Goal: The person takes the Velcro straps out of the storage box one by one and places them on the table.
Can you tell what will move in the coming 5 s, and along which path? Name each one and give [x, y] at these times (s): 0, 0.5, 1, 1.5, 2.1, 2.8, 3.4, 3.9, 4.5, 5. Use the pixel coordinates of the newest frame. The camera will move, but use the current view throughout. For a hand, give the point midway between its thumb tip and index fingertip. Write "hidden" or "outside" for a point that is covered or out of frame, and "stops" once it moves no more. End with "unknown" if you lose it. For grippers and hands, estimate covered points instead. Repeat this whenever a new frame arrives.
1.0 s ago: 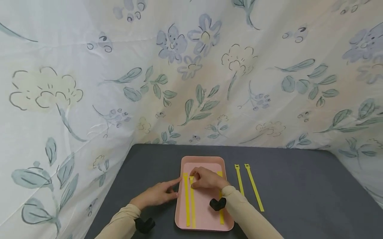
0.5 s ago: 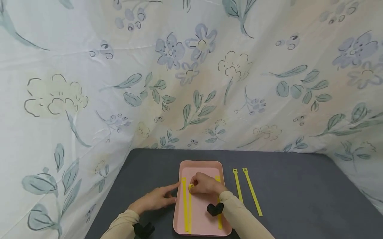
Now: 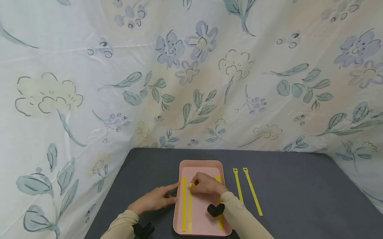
yellow Velcro strap: [190, 208] [188, 206] [190, 203] [190, 204] [189, 198] [192, 191] [192, 181] [196, 167] [208, 155] [229, 134]
right hand: [194, 192] [193, 191] [192, 187] [194, 189] [193, 186] [195, 180] [197, 171] [200, 157] [211, 144] [232, 129]

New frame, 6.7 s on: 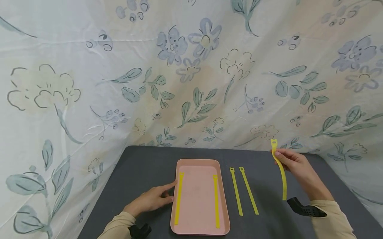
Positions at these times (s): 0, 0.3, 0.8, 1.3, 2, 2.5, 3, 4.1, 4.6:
yellow Velcro strap: [282, 169] [278, 179] [269, 186] [262, 189] [260, 188] stops
right hand: [274, 154] [270, 164] [263, 172] [259, 173] [257, 173] [256, 175] [256, 176] [247, 141] [226, 134]

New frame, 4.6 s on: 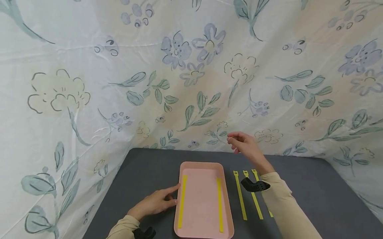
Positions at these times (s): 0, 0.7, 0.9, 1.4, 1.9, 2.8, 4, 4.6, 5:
yellow Velcro strap: [183, 201] [183, 201] [183, 201] [183, 201] [183, 201] [182, 204] [183, 190] [189, 186] [196, 177]
right hand: [229, 137] [200, 154] [196, 162] [187, 177] [184, 186] [186, 195] [186, 180] [185, 177] [192, 168]

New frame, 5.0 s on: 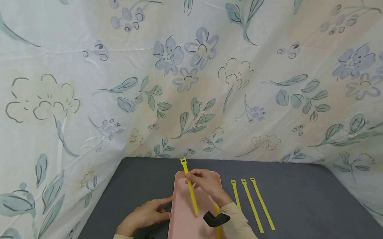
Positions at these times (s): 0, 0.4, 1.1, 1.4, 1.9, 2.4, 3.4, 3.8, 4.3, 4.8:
yellow Velcro strap: [190, 187] [203, 177] [215, 179] [226, 186] [260, 187] [281, 188] [280, 211] [278, 208] [271, 205] [271, 205]
right hand: [187, 177] [200, 169] [212, 168] [223, 175] [255, 175] [276, 177] [275, 197] [274, 195] [269, 193] [269, 194]

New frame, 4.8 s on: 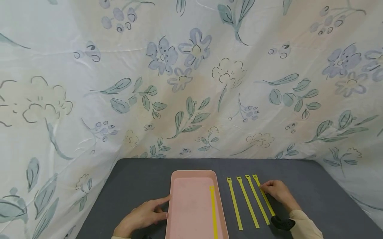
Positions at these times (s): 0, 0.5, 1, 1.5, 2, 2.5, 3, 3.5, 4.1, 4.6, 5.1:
yellow Velcro strap: [266, 199] [265, 200] [262, 206] stops
yellow Velcro strap: [214, 213] [214, 213] [214, 213] [214, 213] [214, 213] [214, 213] [214, 213] [214, 213] [213, 216] [212, 212] [209, 205]
right hand: [263, 189] [264, 188] [254, 173] [231, 164] [217, 173] [214, 186] [212, 194] [212, 196] [217, 198] [215, 196] [214, 188]

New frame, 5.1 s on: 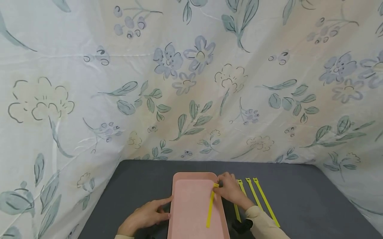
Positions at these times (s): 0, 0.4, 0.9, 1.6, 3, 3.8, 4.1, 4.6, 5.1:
yellow Velcro strap: [211, 206] [213, 197] [215, 185] [217, 175] [251, 166] [280, 172] [287, 176] [286, 183] [280, 191]
right hand: [216, 189] [214, 180] [214, 170] [217, 161] [251, 148] [273, 154] [279, 158] [280, 166] [272, 175]

